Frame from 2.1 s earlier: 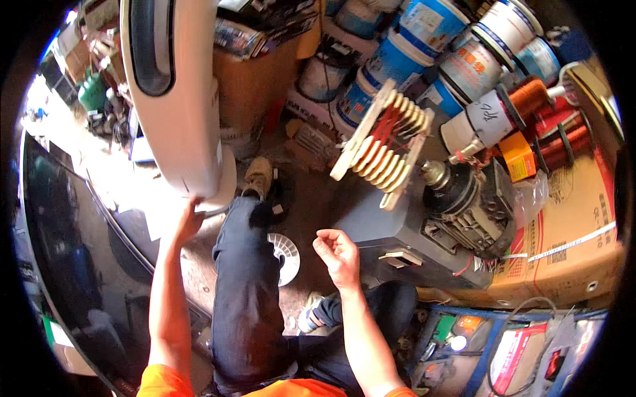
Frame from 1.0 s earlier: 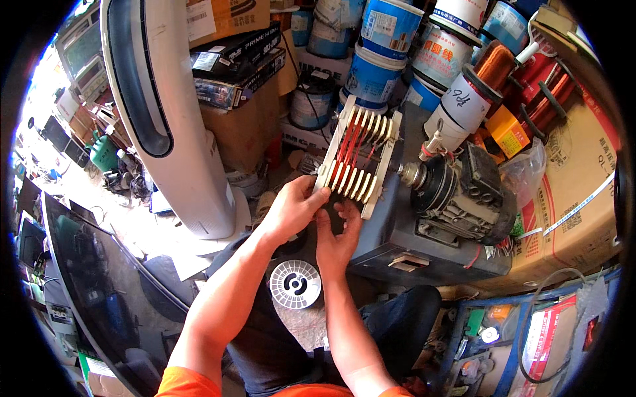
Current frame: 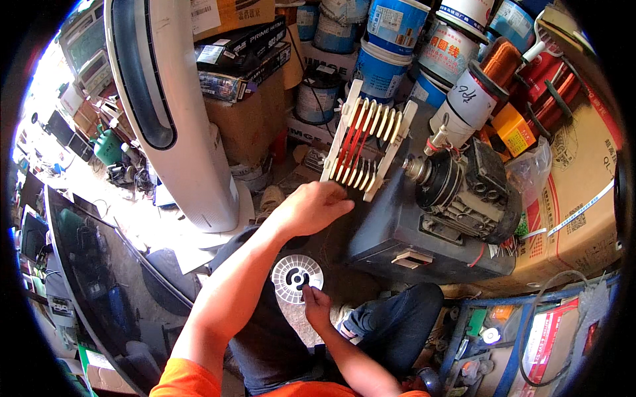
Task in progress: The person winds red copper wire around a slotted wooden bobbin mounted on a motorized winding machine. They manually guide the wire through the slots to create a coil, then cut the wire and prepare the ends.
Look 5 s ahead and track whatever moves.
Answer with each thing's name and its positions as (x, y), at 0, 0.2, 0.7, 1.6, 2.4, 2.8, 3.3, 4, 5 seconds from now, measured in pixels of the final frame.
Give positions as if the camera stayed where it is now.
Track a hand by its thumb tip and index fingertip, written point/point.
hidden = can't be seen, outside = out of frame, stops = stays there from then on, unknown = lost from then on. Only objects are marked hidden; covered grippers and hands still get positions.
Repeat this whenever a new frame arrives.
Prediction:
slotted wooden bobbin: (369, 141) (369, 145) (361, 152) (362, 154) (361, 151) (359, 154) (368, 139) (370, 144) (362, 150)
red copper wire strand: (313, 261) hidden hidden (344, 192) (345, 198) hidden hidden (353, 191) (347, 190)
left hand: (350, 203)/(343, 196) (360, 179)/(358, 185) (351, 200)/(352, 200) (344, 211)/(345, 203) (350, 205)/(351, 213) (351, 192)/(353, 197) (353, 180)/(354, 184) (326, 245)/(337, 214) (354, 196)/(358, 202)
right hand: (305, 288)/(303, 300) (301, 292)/(301, 304) (294, 301)/(296, 310) (355, 190)/(349, 186) (309, 272)/(311, 274) (301, 295)/(304, 295) (305, 315)/(306, 313) (348, 220)/(340, 214) (308, 307)/(308, 305)

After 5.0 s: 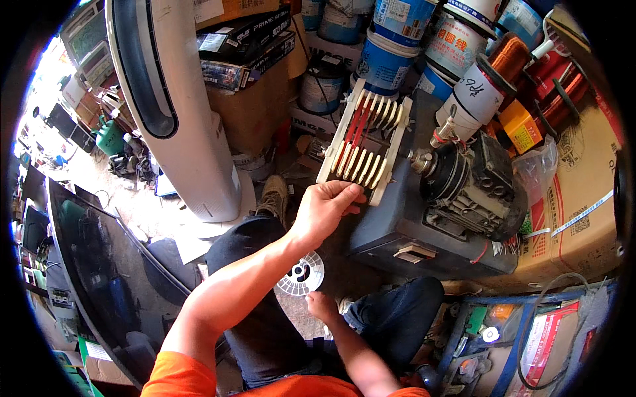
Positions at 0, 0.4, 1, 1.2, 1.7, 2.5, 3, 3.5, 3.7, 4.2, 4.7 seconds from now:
slotted wooden bobbin: (367, 140) (375, 129) (364, 143) (375, 132) (365, 142) (363, 143) (366, 139) (366, 141) (364, 141) (368, 138) (374, 128)
red copper wire strand: (350, 181) (348, 181) hidden hidden hidden (356, 189) (352, 199) (341, 198) (340, 197) (336, 172) (342, 185)
left hand: (358, 186)/(361, 193) (340, 217)/(338, 219) (343, 216)/(352, 181) (354, 210)/(354, 186) (361, 185)/(367, 180) (356, 190)/(357, 192) (332, 177)/(334, 179) (329, 178)/(331, 182) (327, 176)/(329, 179) (329, 123)/(328, 143) (351, 93)/(346, 85)
right hand: (308, 299)/(308, 297) (348, 189)/(348, 176) (317, 258)/(315, 253) (312, 274)/(310, 270) (305, 307)/(307, 307) (349, 212)/(349, 195) (344, 224)/(340, 219) (335, 219)/(331, 217) (334, 218)/(328, 217) (331, 193)/(323, 201) (339, 199)/(325, 218)

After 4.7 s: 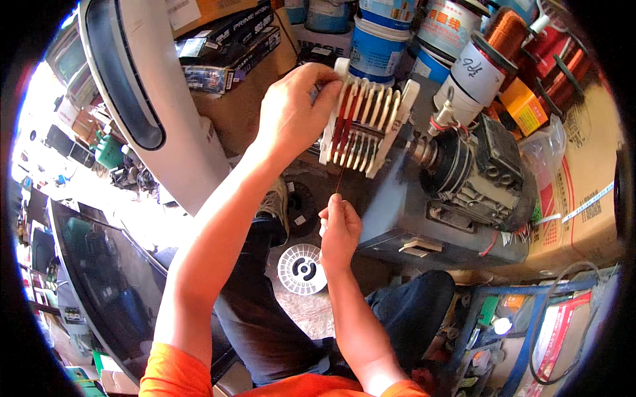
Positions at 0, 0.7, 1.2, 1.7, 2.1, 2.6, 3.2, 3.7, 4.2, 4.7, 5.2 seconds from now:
slotted wooden bobbin: (366, 119) (361, 135) (372, 123) (366, 128) (370, 123) (361, 138) (364, 136) (362, 135) (365, 125) (372, 120) (365, 137)
left hand: (337, 83)/(332, 75) (304, 147)/(322, 145) (312, 128)/(332, 115) (311, 146)/(329, 140) (311, 138)/(329, 133) (309, 149)/(332, 146) (311, 125)/(336, 104) (309, 145)/(331, 141) (308, 128)/(338, 96) (308, 132)/(335, 115) (308, 146)/(331, 142)
right hand: (336, 196)/(323, 217) (344, 199)/(333, 222) (342, 199)/(330, 220) (344, 199)/(333, 219) (346, 198)/(334, 220) (347, 201)/(335, 221) (342, 200)/(332, 220) (346, 199)/(335, 220) (345, 198)/(333, 218) (342, 196)/(330, 219) (347, 195)/(336, 218)

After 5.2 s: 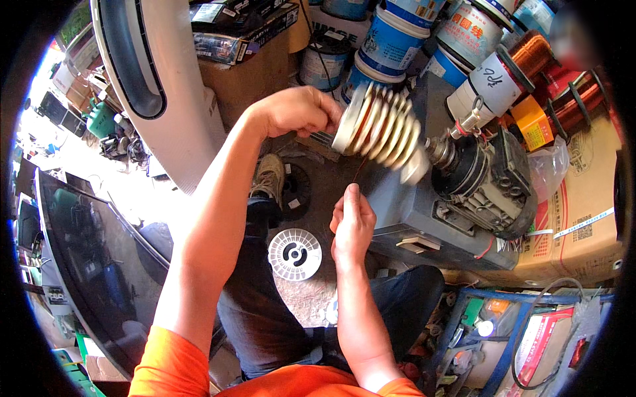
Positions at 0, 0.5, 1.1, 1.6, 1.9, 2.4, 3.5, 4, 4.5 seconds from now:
slotted wooden bobbin: (381, 128) (377, 123) (385, 129) (377, 125) (387, 114) (391, 113) (390, 111) (392, 121) (376, 124)
left hand: (321, 130)/(345, 128) (326, 116)/(359, 83) (321, 127)/(345, 129) (328, 117)/(362, 95) (322, 116)/(357, 100) (323, 120)/(352, 100) (326, 116)/(351, 101) (325, 125)/(355, 122) (332, 114)/(360, 78)

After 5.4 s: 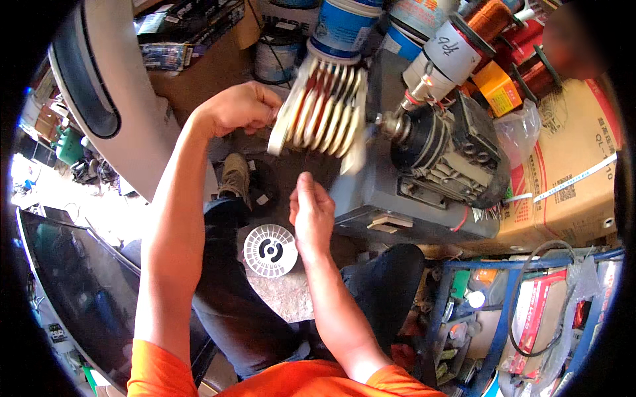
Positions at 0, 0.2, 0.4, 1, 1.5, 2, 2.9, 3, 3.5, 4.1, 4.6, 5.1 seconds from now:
slotted wooden bobbin: (321, 110) (325, 110) (339, 94) (335, 109) (329, 112) (330, 100) (337, 104) (360, 101) (357, 108) (327, 100) (335, 104) (329, 100)
left hand: (269, 122)/(286, 123) (274, 106)/(298, 85) (274, 109)/(298, 103) (272, 115)/(294, 107) (275, 110)/(302, 81) (285, 118)/(299, 109) (293, 111)/(317, 95) (302, 115)/(324, 104) (304, 116)/(320, 111) (277, 103)/(304, 80) (273, 104)/(297, 76) (271, 120)/(291, 111)
right hand: (306, 174)/(295, 198) (307, 174)/(297, 196) (309, 174)/(299, 196) (310, 173)/(300, 197) (308, 173)/(299, 198) (316, 172)/(307, 192) (321, 165)/(313, 192) (323, 165)/(315, 193) (328, 173)/(321, 196) (312, 172)/(304, 195) (307, 171)/(296, 196) (308, 172)/(299, 195)

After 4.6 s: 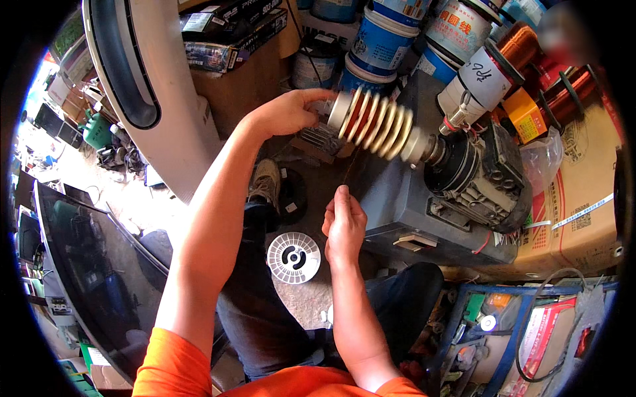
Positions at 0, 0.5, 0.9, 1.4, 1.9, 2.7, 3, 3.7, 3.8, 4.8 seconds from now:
slotted wooden bobbin: (378, 124) (372, 119) (377, 115) (364, 130) (370, 120) (370, 127) (378, 114) (370, 130) (378, 114) (370, 124)
left hand: (319, 118)/(343, 93) (316, 133)/(334, 126) (318, 126)/(339, 112) (316, 133)/(329, 132) (319, 114)/(347, 93) (329, 116)/(351, 90) (320, 112)/(350, 94) (313, 135)/(337, 137) (319, 114)/(350, 94) (315, 126)/(340, 122)

